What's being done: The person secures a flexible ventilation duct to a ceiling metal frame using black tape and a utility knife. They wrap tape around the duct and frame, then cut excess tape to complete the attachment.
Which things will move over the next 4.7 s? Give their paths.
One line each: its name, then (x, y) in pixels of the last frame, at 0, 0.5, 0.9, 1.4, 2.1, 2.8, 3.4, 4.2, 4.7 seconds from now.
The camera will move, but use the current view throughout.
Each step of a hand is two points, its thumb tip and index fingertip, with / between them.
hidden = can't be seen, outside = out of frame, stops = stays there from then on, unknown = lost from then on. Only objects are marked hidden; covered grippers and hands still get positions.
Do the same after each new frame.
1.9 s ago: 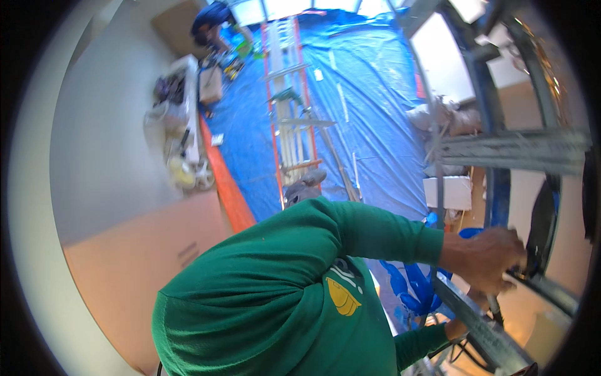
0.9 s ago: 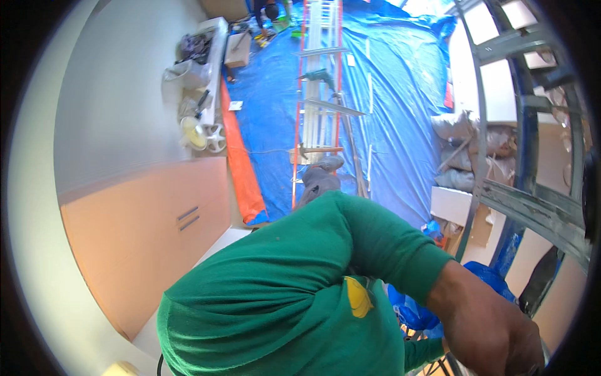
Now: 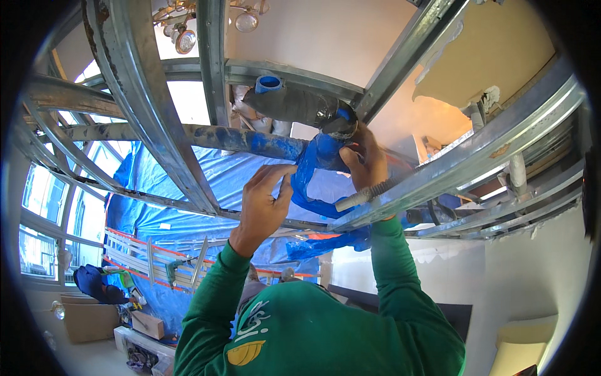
blue pipe with black foam insulation: (300, 105) (338, 80) (334, 74) (304, 109) (323, 94) (301, 110) (302, 107) stops
left hand: (286, 182)/(292, 171) (312, 187)/(307, 184) (310, 185)/(308, 184) (290, 193)/(284, 173) (359, 135)/(346, 135) (357, 126)/(355, 124) (264, 134)/(271, 124) (272, 177)/(280, 158) outside
right hand: (336, 151)/(352, 123) (376, 116)/(378, 106) (350, 116)/(358, 99) (338, 158)/(343, 126) (386, 107)/(381, 111) (370, 132)/(359, 119) (336, 131)/(336, 134) (424, 218)/(420, 210) outside/(471, 365)

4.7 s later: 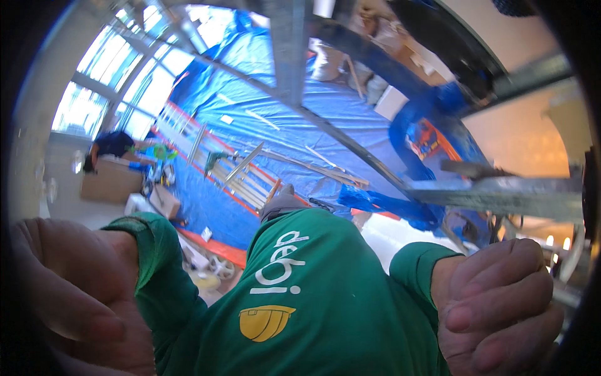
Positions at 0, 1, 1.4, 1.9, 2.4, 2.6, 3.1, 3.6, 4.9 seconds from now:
tortoiseshell eyeglasses: hidden (303, 199) (314, 203) (318, 207) (316, 203) (314, 204) (310, 204) (309, 205) (313, 202)
left hand: outside (269, 257)/(262, 241) (281, 270)/(270, 237) (285, 264)/(288, 228) (285, 262)/(291, 226) (286, 266)/(292, 226) (290, 264)/(292, 226) (289, 269)/(290, 228) (170, 207)/(146, 201)

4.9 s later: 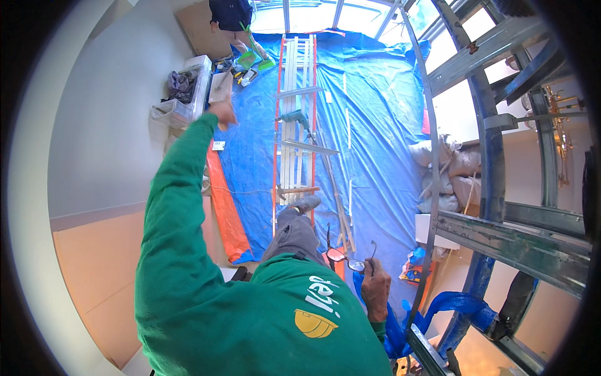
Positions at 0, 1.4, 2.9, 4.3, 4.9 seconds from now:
left hand: (239, 120)/(227, 90) (273, 264)/(314, 251) stops

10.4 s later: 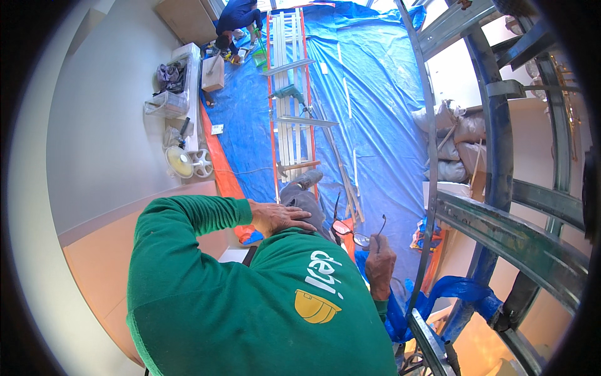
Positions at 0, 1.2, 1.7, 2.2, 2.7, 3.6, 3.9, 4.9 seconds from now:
tortoiseshell eyeglasses: (352, 233) outside outside hidden hidden hidden hidden hidden
left hand: (272, 244)/(315, 229) outside outside unknown
right hand: (373, 238)/(372, 238) outside outside outside (374, 312)/(380, 303) (365, 275)/(365, 270) (367, 278)/(365, 275) (364, 317)/(375, 312)

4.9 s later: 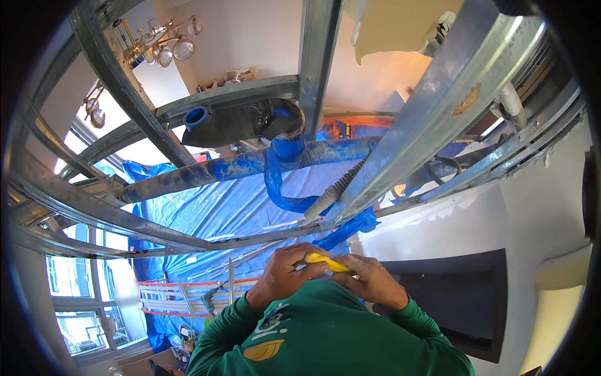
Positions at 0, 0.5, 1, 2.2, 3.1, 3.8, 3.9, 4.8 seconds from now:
yellow utility knife: (327, 263) (389, 226) (370, 265) (375, 246) (332, 113) (280, 97) (278, 97) (296, 120)
blue pipe with black foam insulation: (240, 122) (240, 122) (240, 122) (240, 122) (239, 124) (235, 141) (232, 143) (238, 149)
left hand: (324, 270)/(326, 255) (281, 232)/(287, 222) (353, 274)/(363, 254) (358, 262)/(362, 246) (283, 148)/(280, 138) (263, 160)/(255, 153) (252, 155)/(247, 147) (284, 156)/(276, 139)
right hand: (337, 277)/(334, 264) (384, 245)/(384, 237) (377, 274)/(370, 259) (375, 257)/(378, 245) (320, 128)/(323, 109) (272, 116)/(276, 95) (273, 118)/(279, 100) (298, 130)/(293, 119)

